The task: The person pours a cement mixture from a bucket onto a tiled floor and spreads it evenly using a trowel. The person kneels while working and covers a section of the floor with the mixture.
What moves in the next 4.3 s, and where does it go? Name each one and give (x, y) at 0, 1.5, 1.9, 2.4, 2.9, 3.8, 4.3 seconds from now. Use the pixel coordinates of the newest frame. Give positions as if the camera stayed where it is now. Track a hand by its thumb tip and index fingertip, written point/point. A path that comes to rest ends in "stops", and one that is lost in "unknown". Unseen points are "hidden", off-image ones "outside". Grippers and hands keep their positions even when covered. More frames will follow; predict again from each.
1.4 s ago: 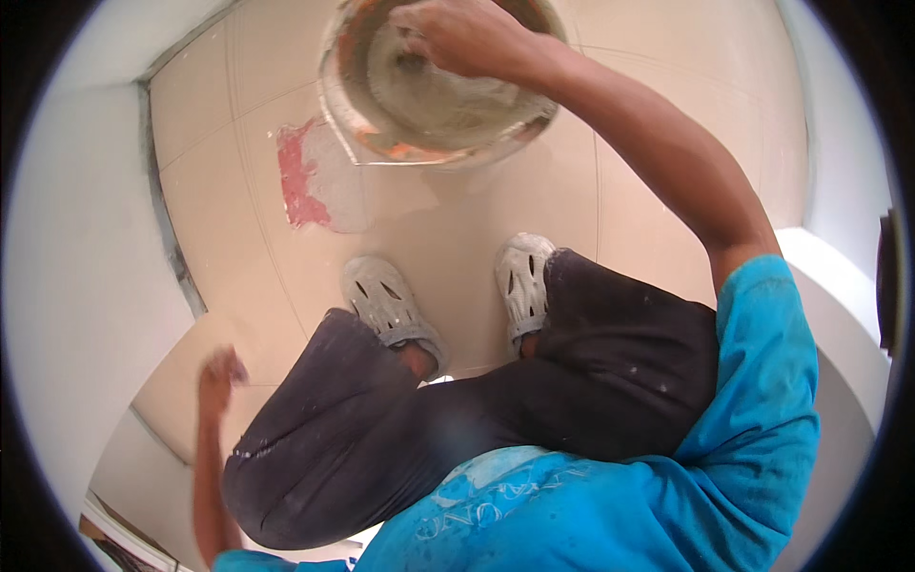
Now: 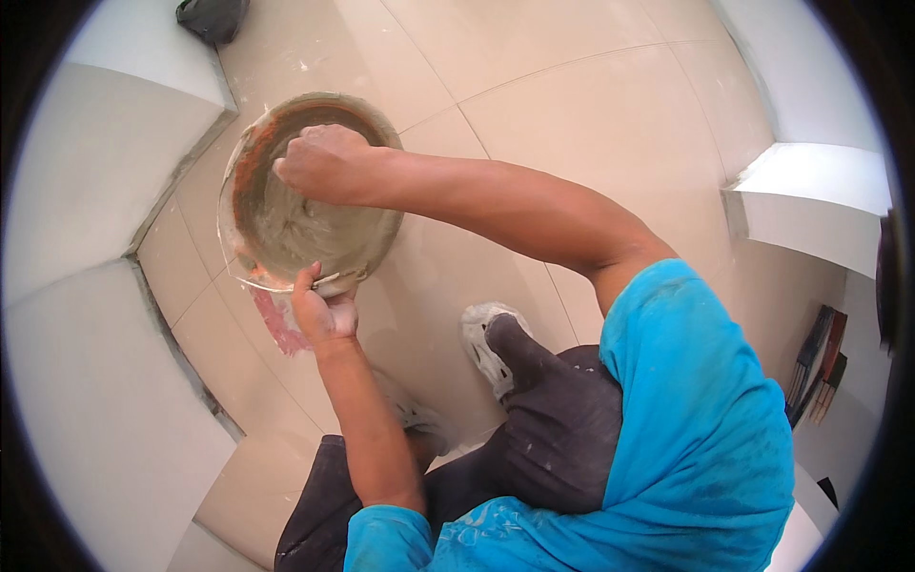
orange cement-coated bucket: (312, 194) (341, 150) (333, 138) (337, 133) (363, 131) (370, 127) (371, 125)
narrow putty knife with round handle: (307, 204) (454, 53) (452, 73) (442, 64) (457, 68) (448, 71) (454, 77)
left hand: (315, 263)/(309, 252) (313, 223)/(296, 207) (305, 205)/(279, 187) (310, 191)/(280, 177) (338, 179)/(300, 161) (345, 173)/(309, 158) (343, 178)/(302, 149)
right hand: (303, 179)/(306, 176) (569, 26)/(559, 25) (556, 37)/(548, 35) (538, 31)/(530, 31) (532, 43)/(524, 45) (523, 43)/(518, 44) (530, 51)/(521, 48)

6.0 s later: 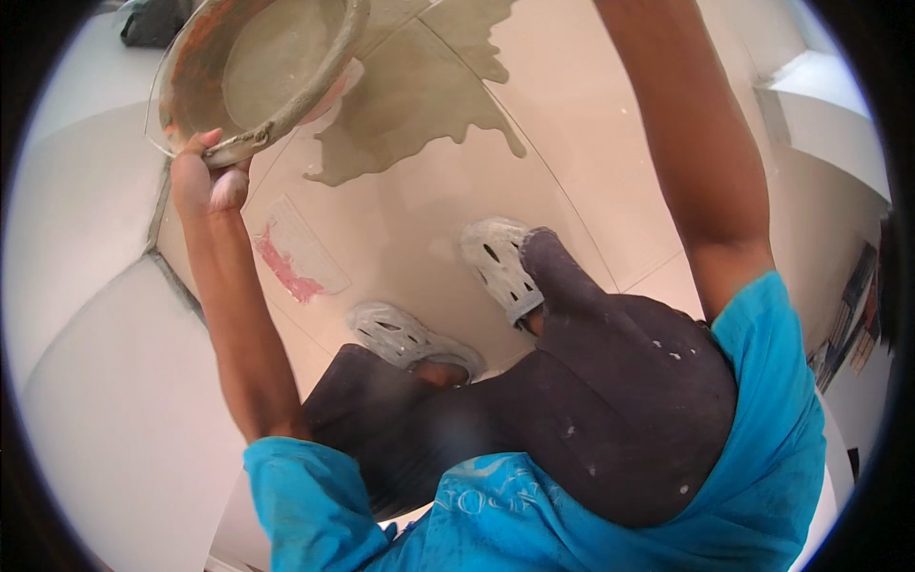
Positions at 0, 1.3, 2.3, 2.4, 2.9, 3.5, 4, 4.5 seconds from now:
orange cement-coated bucket: (262, 64) (222, 112) (237, 107) (220, 110) (222, 82) (215, 83) (214, 86) (220, 67)
narrow putty knife with round handle: hidden (230, 81) (177, 149) (168, 153) (179, 140) (165, 149) (161, 150) (164, 143)
wide red-handled scraper: (297, 252) (297, 252) (297, 252) (297, 252) (298, 231) (356, 255) (356, 154) (397, 103)
left hand: (211, 133)/(212, 127) (199, 159)/(202, 152) (188, 142)/(171, 128) (176, 148)/(178, 135) (179, 133)/(188, 117) (169, 141)/(170, 122) (170, 144)/(147, 129) (171, 134)/(167, 121)

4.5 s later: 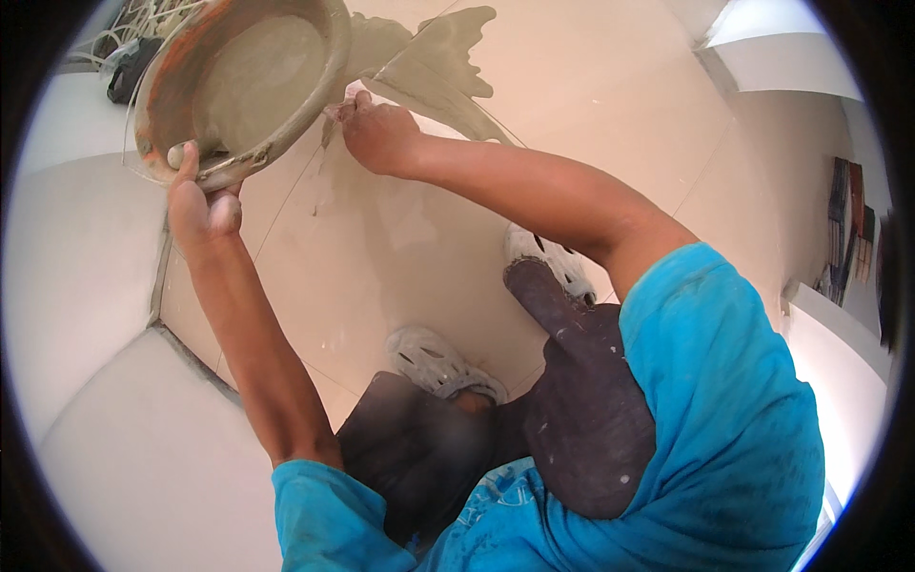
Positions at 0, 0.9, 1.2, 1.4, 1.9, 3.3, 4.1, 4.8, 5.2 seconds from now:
orange cement-coated bucket: (243, 83) (235, 85) (223, 89) (232, 88) (231, 82) (247, 85) (251, 87) (253, 79) (253, 79)
narrow putty knife with round handle: (180, 157) (171, 164) (168, 166) (176, 163) (182, 155) (184, 144) (178, 142) (177, 134) (174, 133)
wide red-handled scraper: (405, 122) (406, 79) (496, 35) (524, 22) (526, 16) (530, 49) (519, 59) stops
left hand: (192, 142)/(181, 140) (184, 149)/(176, 146) (180, 153)/(173, 147) (189, 149)/(173, 147) (193, 142)/(179, 138) (198, 133)/(187, 129) (195, 134)/(174, 125) stops
right hand: (356, 130)/(354, 100) (376, 109)/(361, 85) outside outside outside (536, 2)/(541, 8) outside/(522, 8) stops

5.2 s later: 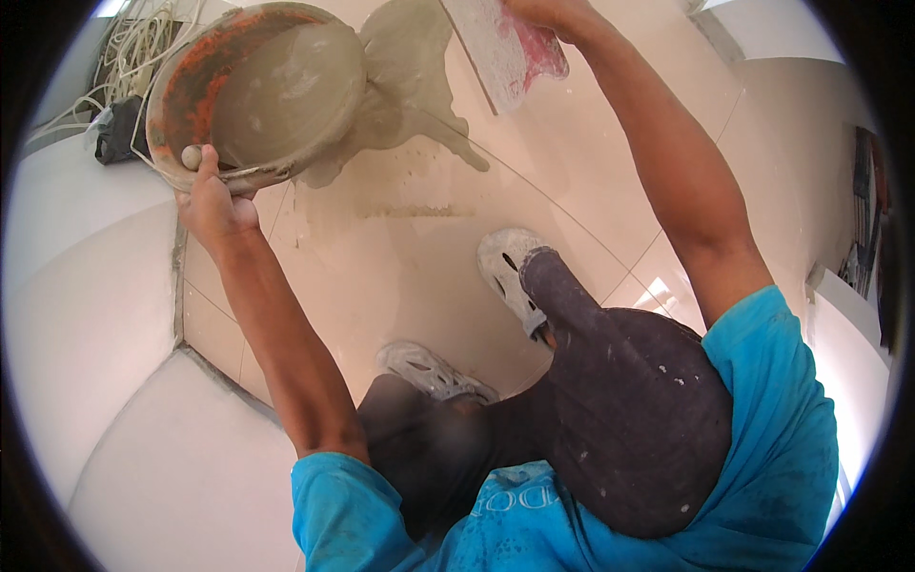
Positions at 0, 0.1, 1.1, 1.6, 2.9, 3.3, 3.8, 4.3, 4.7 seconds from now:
wide red-handled scraper: (503, 43) (505, 44) (513, 43) (511, 44) (512, 48) (513, 50) (551, 10) (556, 2) (555, 24)

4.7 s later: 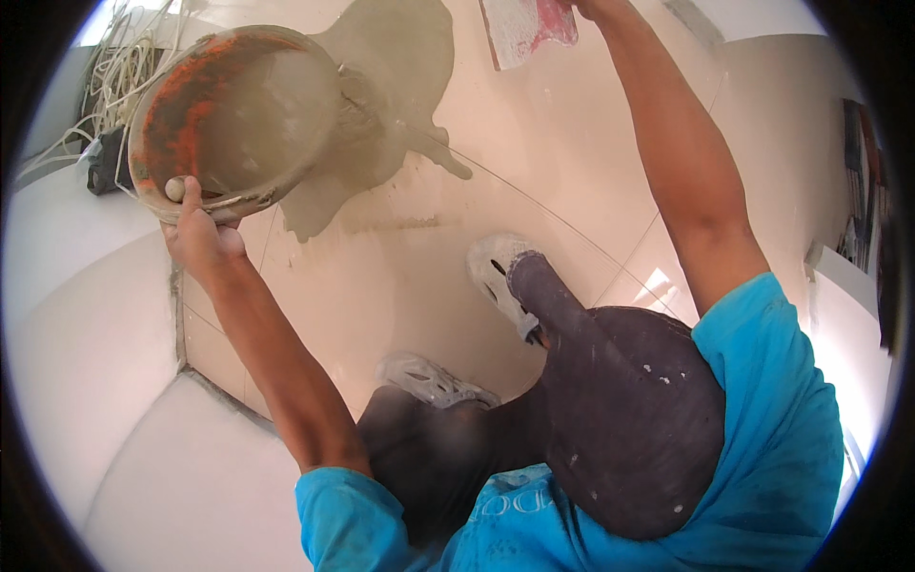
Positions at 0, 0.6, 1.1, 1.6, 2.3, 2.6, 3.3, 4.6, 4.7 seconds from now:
wide red-handled scraper: (528, 24) (520, 46) (525, 49) (511, 55) (512, 59) (508, 63) (509, 65) (514, 58) (507, 45)

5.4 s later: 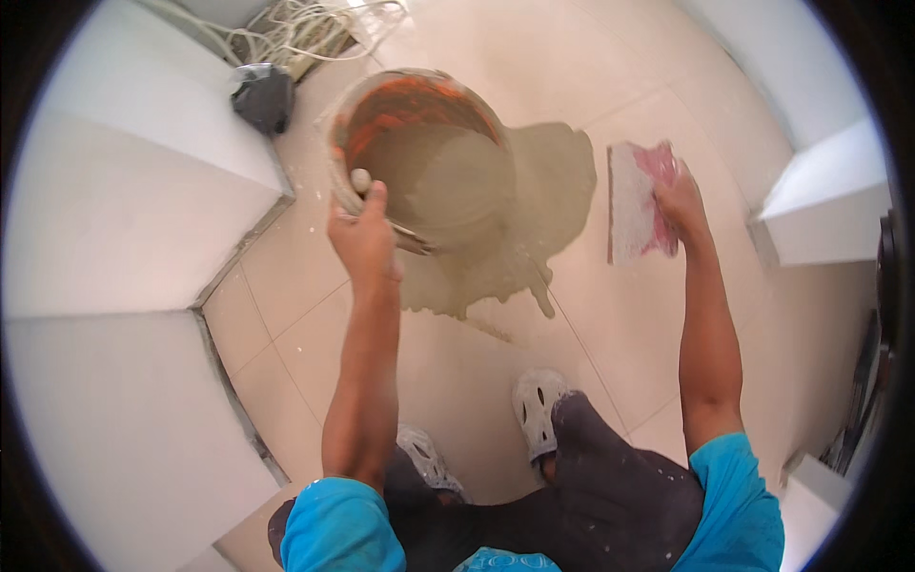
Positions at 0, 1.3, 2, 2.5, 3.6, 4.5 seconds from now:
wide red-handled scraper: (642, 200) (641, 203) (640, 223) (636, 224) (635, 232) (635, 233)

